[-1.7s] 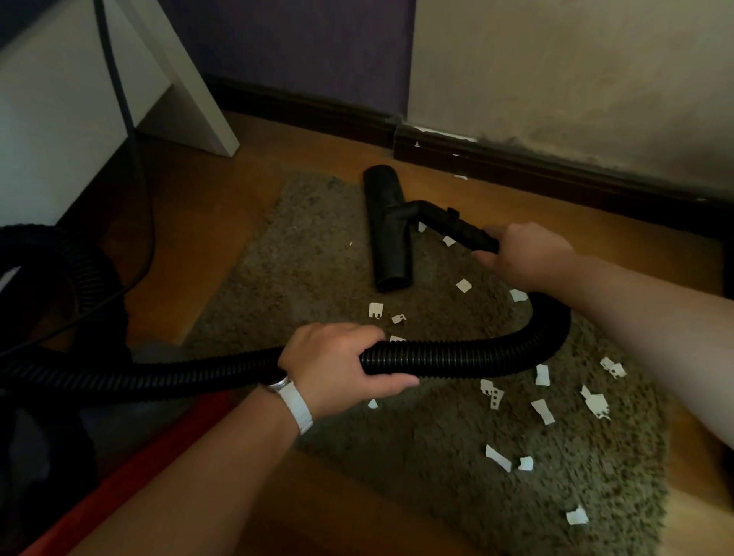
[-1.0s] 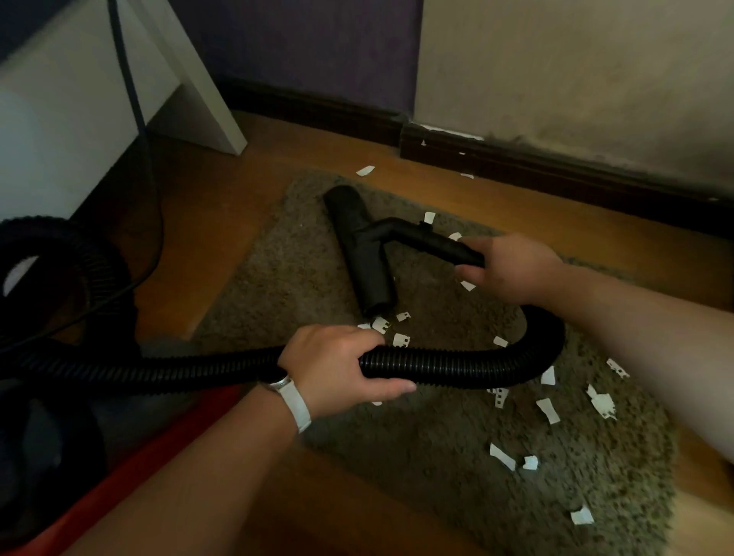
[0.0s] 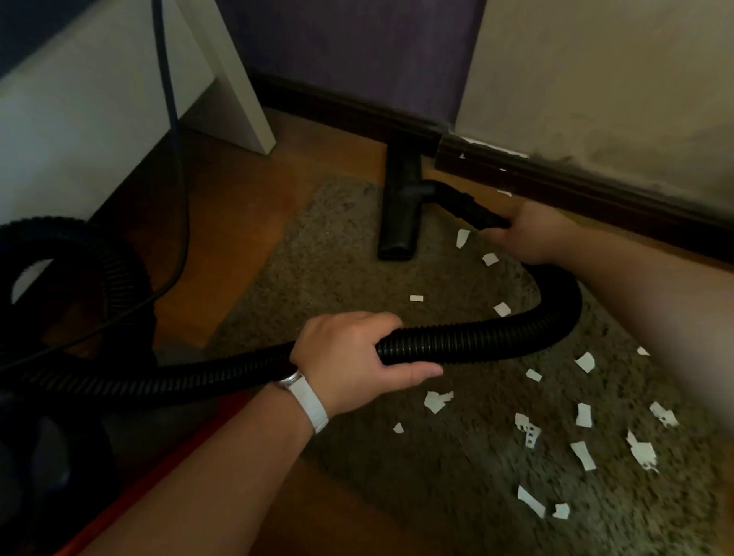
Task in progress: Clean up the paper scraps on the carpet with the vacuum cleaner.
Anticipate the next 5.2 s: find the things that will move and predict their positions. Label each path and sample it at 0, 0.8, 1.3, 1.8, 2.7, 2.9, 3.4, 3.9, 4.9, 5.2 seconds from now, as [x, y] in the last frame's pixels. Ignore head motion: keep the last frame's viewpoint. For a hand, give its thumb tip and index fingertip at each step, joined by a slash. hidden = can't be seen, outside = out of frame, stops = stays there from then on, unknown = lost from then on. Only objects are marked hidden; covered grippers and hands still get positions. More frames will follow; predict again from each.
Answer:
black vacuum hose with floor nozzle: [405, 196] [375, 268] [369, 207] [372, 206] [375, 222] [354, 243] [389, 237] [494, 241] [414, 252] [399, 218]
left hand: [439, 366]/[400, 348] [451, 410]/[406, 378] [438, 390]/[401, 363] [421, 364]/[388, 348] [422, 368]/[391, 353] [420, 383]/[389, 360] [437, 387]/[400, 364] [498, 393]/[452, 363] [465, 408]/[422, 378] [439, 387]/[402, 360]
right hand: [481, 231]/[499, 232] [475, 284]/[476, 281] [453, 233]/[465, 234] [451, 225]/[465, 221] [463, 245]/[473, 239] [446, 256]/[451, 246] [487, 267]/[488, 258] [582, 296]/[585, 300] [511, 296]/[510, 293] [485, 255]/[490, 256]

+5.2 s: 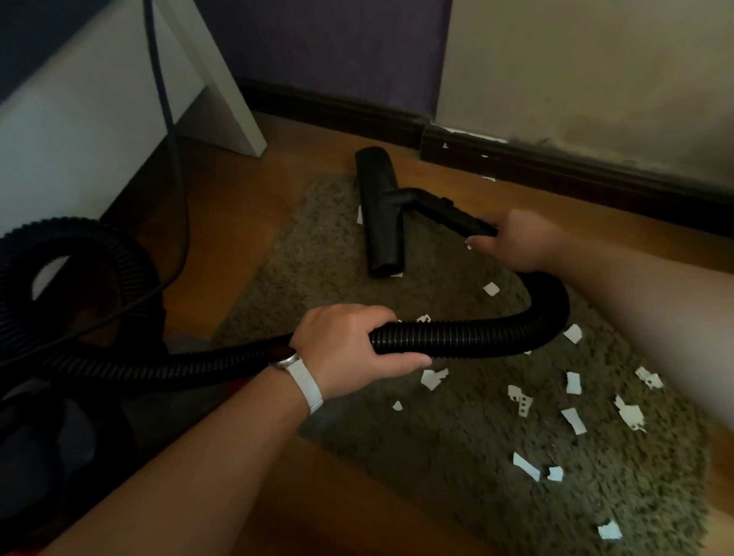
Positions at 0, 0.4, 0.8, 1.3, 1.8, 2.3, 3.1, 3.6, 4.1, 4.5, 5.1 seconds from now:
black vacuum hose with floor nozzle: [384, 205] [363, 207] [349, 239] [390, 211] [350, 232] [343, 240] [405, 258] [356, 317] [372, 357] [414, 334] [391, 333]
left hand: [426, 355]/[393, 336] [414, 348]/[383, 335] [415, 357]/[381, 342] [437, 347]/[397, 333] [416, 359]/[379, 345] [413, 365]/[376, 350] [448, 387]/[412, 358] [446, 432]/[408, 398] [487, 491]/[438, 448] [456, 466]/[416, 423] [426, 450]/[365, 417]
right hand: [469, 237]/[476, 238] [448, 236]/[452, 230] [442, 256]/[446, 254] [482, 240]/[486, 238] [439, 252]/[444, 250] [435, 256]/[441, 249] [503, 286]/[506, 284] [471, 326]/[470, 315] [491, 351]/[493, 340] [531, 340]/[529, 320] [515, 344]/[515, 323]

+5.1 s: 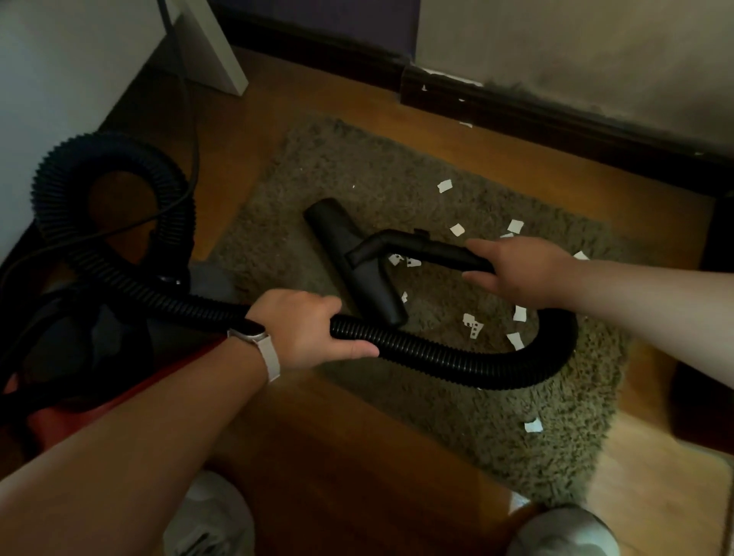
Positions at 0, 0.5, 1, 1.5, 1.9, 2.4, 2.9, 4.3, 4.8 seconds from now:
black vacuum hose with floor nozzle: [356, 258] [350, 314] [399, 270] [393, 280] [381, 286] [412, 261] [427, 244] [379, 272] [354, 296]
left hand: [376, 347]/[330, 326] [373, 368]/[336, 334] [395, 359]/[358, 329] [395, 363]/[355, 334] [395, 369]/[357, 337] [408, 350]/[367, 323] [418, 355]/[379, 327] [402, 369]/[365, 340] [395, 379]/[359, 350]
right hand: [466, 271]/[470, 255] [458, 302]/[461, 292] [507, 274]/[507, 258] [502, 281]/[501, 268] [486, 282]/[487, 265] [521, 268]/[515, 239] [535, 271]/[534, 245] [488, 280]/[489, 270] [461, 289]/[456, 272]

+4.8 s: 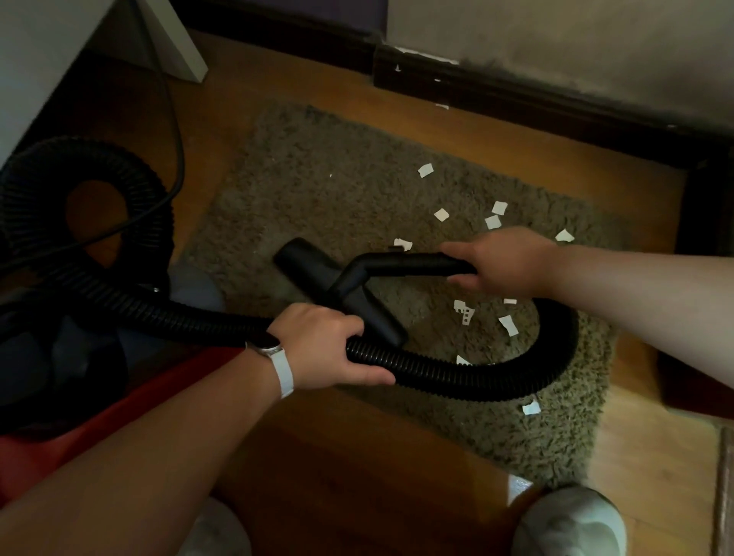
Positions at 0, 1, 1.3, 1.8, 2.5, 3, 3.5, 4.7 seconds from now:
black vacuum hose with floor nozzle: [341, 290] [406, 237] [390, 243] [414, 194] [451, 188] [402, 227] [416, 204] [380, 176]
left hand: [392, 374]/[350, 346] [407, 363]/[366, 333] [403, 362]/[363, 335] [406, 347]/[366, 323] [410, 336]/[369, 314] [404, 354]/[364, 329] [408, 340]/[369, 316] [400, 341]/[361, 321]
right hand: [451, 275]/[445, 258] [517, 258]/[514, 239] [502, 260]/[500, 242] [521, 235]/[524, 223] [547, 233]/[555, 230] [510, 253]/[508, 241] [525, 240]/[524, 230] [482, 196]/[486, 184]

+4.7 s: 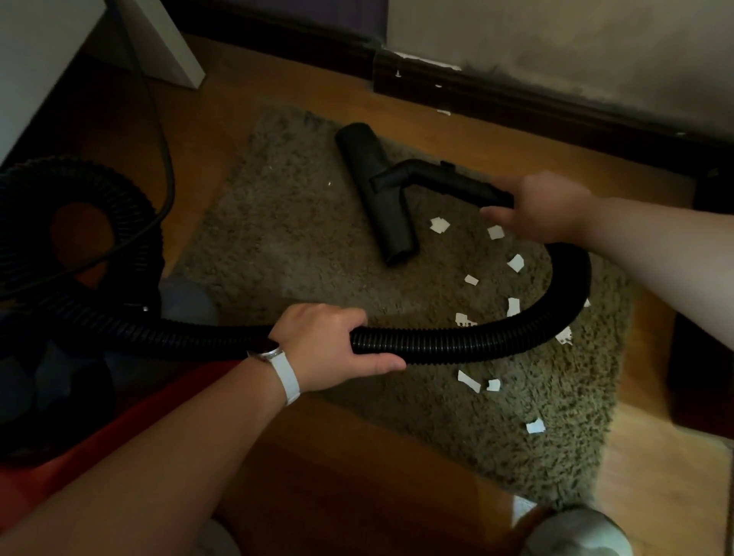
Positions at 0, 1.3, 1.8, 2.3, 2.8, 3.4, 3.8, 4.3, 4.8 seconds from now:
black vacuum hose with floor nozzle: [378, 188] [432, 213] [449, 210] [420, 215] [435, 213] [441, 214] [453, 204] [528, 212] [490, 214]
left hand: [398, 363]/[359, 338] [430, 315]/[386, 300] [428, 309]/[386, 292] [425, 322]/[386, 301] [429, 321]/[388, 302] [436, 331]/[398, 306] [440, 321]/[401, 299] [501, 328]/[447, 304] [480, 329]/[437, 307]
right hand: [484, 207]/[489, 194] [537, 249]/[534, 234] [555, 252]/[554, 235] [527, 255]/[533, 244] [545, 244]/[549, 226] [549, 253]/[557, 239] [564, 257]/[567, 237] [631, 271]/[632, 253] [590, 274]/[589, 259]

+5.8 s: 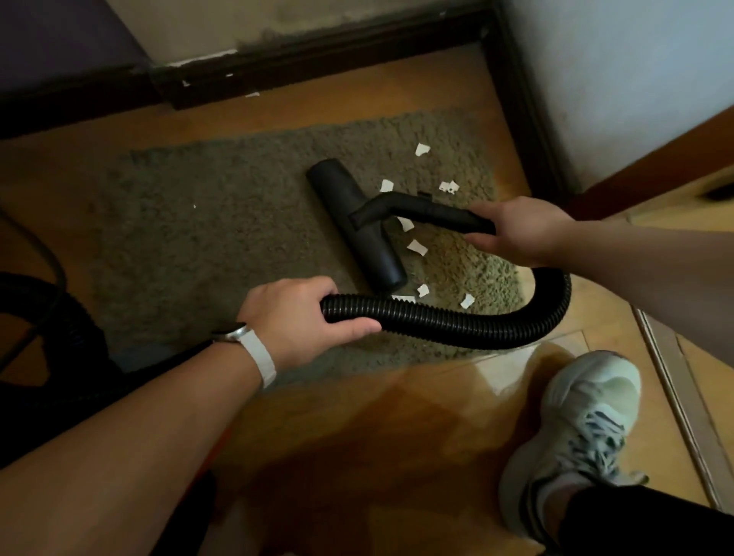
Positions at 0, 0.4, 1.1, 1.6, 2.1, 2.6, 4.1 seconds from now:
black vacuum hose with floor nozzle: [357, 221] [357, 243] [365, 233] [354, 241] [365, 210] [397, 172] [349, 177]
left hand: [379, 318]/[332, 311] [394, 321]/[338, 317] [387, 321]/[341, 311] [381, 334]/[340, 314] [382, 324]/[341, 310] [390, 307]/[344, 297] [383, 298]/[341, 291]
right hand: [464, 234]/[467, 224] [475, 260]/[481, 250] [476, 249]/[479, 239] [468, 258]/[472, 247] [476, 241]/[481, 234] [493, 214]/[502, 214] [448, 197]/[456, 193]

